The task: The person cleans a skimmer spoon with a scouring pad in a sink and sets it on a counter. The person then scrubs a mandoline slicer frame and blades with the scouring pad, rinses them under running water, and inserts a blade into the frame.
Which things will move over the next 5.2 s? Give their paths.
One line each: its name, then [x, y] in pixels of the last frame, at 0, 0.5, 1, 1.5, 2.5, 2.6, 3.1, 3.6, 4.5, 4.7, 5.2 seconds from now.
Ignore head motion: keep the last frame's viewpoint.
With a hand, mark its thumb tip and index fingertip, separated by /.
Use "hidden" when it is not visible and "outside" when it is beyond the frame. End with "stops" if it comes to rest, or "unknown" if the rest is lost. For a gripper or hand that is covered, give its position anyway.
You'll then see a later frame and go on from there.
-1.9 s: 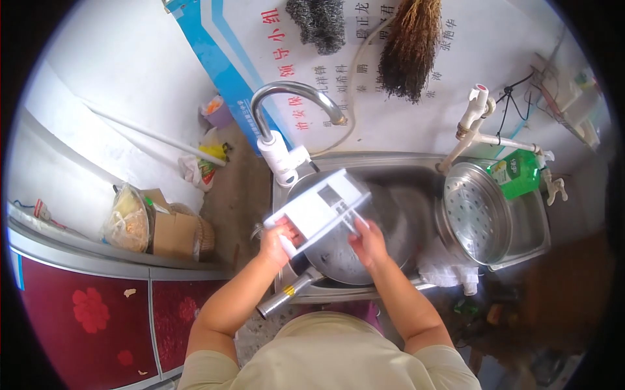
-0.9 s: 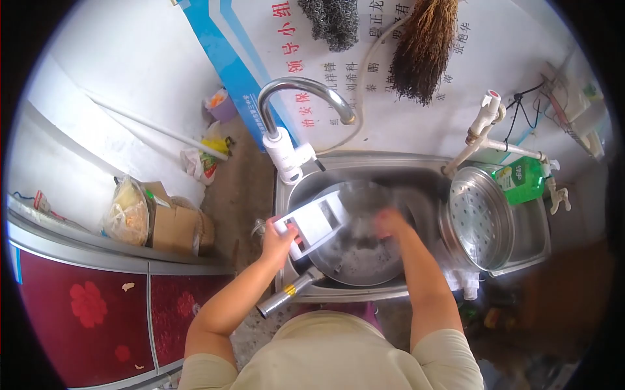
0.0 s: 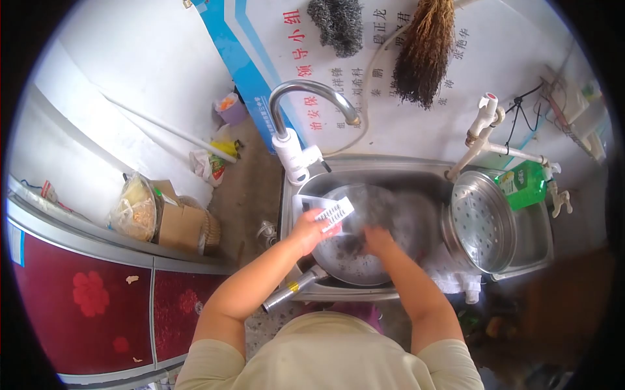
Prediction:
white grater blade insert: [334, 214] [343, 215] [349, 220] [347, 215] [353, 197] [344, 211] [343, 205] [348, 220] [359, 210] [363, 214] [379, 219]
dark scouring pad: [359, 244] [359, 217] [363, 213] [363, 214] [344, 215] [360, 207] [386, 216] [361, 209] [386, 209] [389, 216] [402, 223]
left hand: [330, 220]/[332, 213] [347, 220]/[351, 210] [351, 229]/[359, 213] [345, 223]/[354, 205] [344, 217]/[350, 200] [344, 221]/[351, 204] [336, 220]/[344, 204] [350, 228]/[358, 213] [353, 219]/[357, 211] [358, 218]/[360, 212] [371, 219]/[370, 210]
right hand: [365, 250]/[367, 230] [363, 215]/[366, 201] [367, 218]/[365, 202] [369, 218]/[364, 200] [352, 218]/[345, 207] [365, 209]/[362, 198] [379, 227]/[382, 220] [364, 219]/[362, 203] [385, 206]/[384, 199] [384, 214]/[386, 206] [394, 222]/[397, 218]

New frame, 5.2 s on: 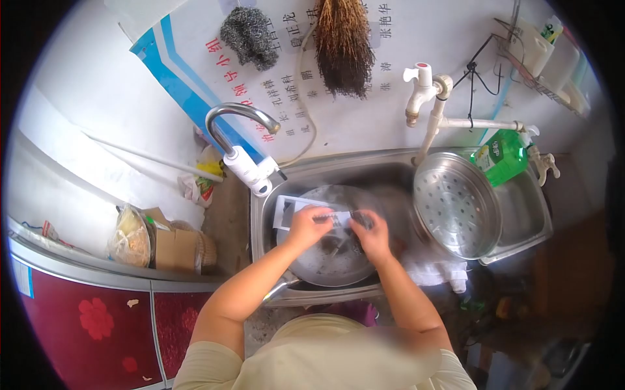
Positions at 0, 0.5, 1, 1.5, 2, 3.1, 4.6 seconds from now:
white grater blade insert: [337, 219] [351, 221] [352, 220] [350, 215] [349, 211] [341, 211] [332, 223]
dark scouring pad: [360, 219] [371, 220] [376, 218] [338, 234] [366, 209] [340, 220] [342, 218]
left hand: [330, 220]/[328, 211] [341, 221]/[340, 216] [336, 212]/[339, 210] [336, 217]/[341, 222] [346, 213]/[348, 205] [339, 222]/[344, 208] [329, 215]/[335, 212]
right hand: [351, 220]/[355, 216] [362, 222]/[366, 216] [368, 221]/[372, 215] [342, 239]/[345, 231] [362, 212]/[371, 209] [344, 220]/[342, 219] [349, 223]/[348, 220]

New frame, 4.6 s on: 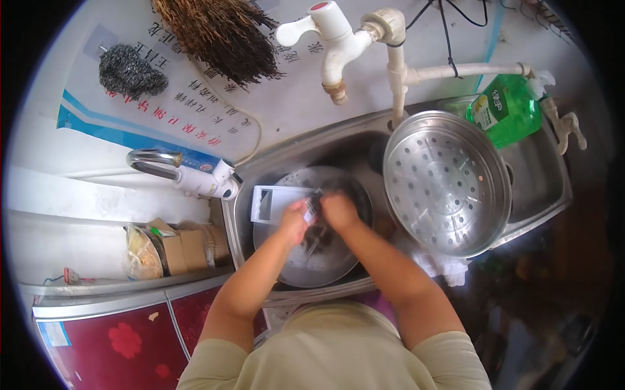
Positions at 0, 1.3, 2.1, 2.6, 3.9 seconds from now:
white grater blade insert: [309, 212] [325, 208] [325, 196] [322, 202] [311, 198]
dark scouring pad: [317, 205] [335, 210] hidden hidden hidden
left hand: [303, 204]/[311, 198] [319, 219]/[322, 213] [319, 212]/[328, 208] [317, 216]/[324, 206] [310, 204]/[313, 197]
right hand: [326, 209]/[325, 206] [336, 212]/[342, 200] [331, 207]/[334, 200] [327, 213]/[329, 206] [333, 221]/[332, 217]

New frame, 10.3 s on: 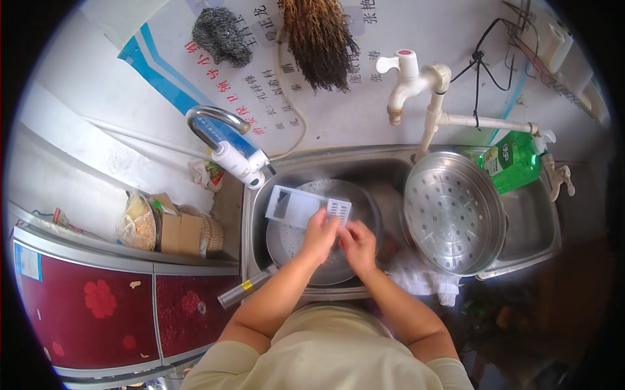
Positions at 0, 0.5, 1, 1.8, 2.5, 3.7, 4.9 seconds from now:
white grater blade insert: [338, 214] [335, 220] [347, 209] [330, 204] [431, 202] stops
dark scouring pad: hidden hidden hidden hidden hidden [339, 199] [326, 195]
left hand: [337, 218]/[340, 212] [304, 218]/[306, 218] [301, 216]/[304, 215] [312, 210]/[317, 214] [352, 219]/[355, 221] [285, 212]/[281, 204] [283, 213]/[277, 191]
right hand: [340, 228]/[338, 226] [340, 231]/[342, 230] [350, 218]/[352, 217] [344, 214]/[344, 209] [435, 222]/[441, 211] [338, 208]/[342, 195] [327, 190]/[326, 194]

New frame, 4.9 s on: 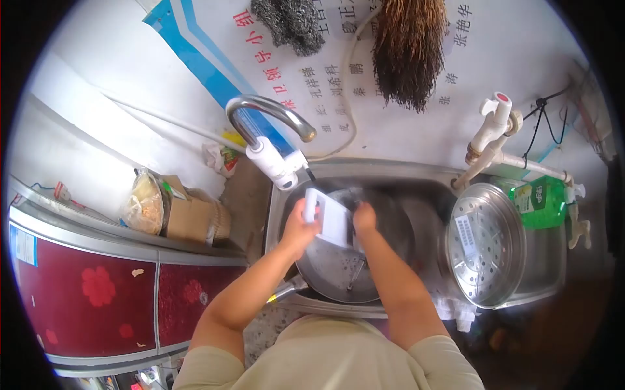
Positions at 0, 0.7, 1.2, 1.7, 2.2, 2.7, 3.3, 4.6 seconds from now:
white mandoline slicer frame: [333, 221] [330, 228] [339, 226] [344, 232] [334, 230] [336, 236] [352, 231] [337, 240]
dark scouring pad: [359, 206] [336, 209] [341, 220] [321, 237] [360, 225] [322, 229] [340, 190] [365, 217]
left hand: [319, 224]/[315, 199] [334, 236]/[337, 207] [346, 234]/[341, 209] [346, 238]/[349, 218] [322, 231]/[313, 216] [332, 237]/[325, 215] [345, 236]/[343, 223] [322, 221]/[316, 205]
right hand: [361, 202]/[359, 205] [325, 199]/[328, 194] [341, 197]/[339, 190] [320, 225]/[318, 224] [360, 220]/[364, 210] [328, 219]/[326, 206] [339, 181]/[347, 192] [364, 225]/[369, 208]

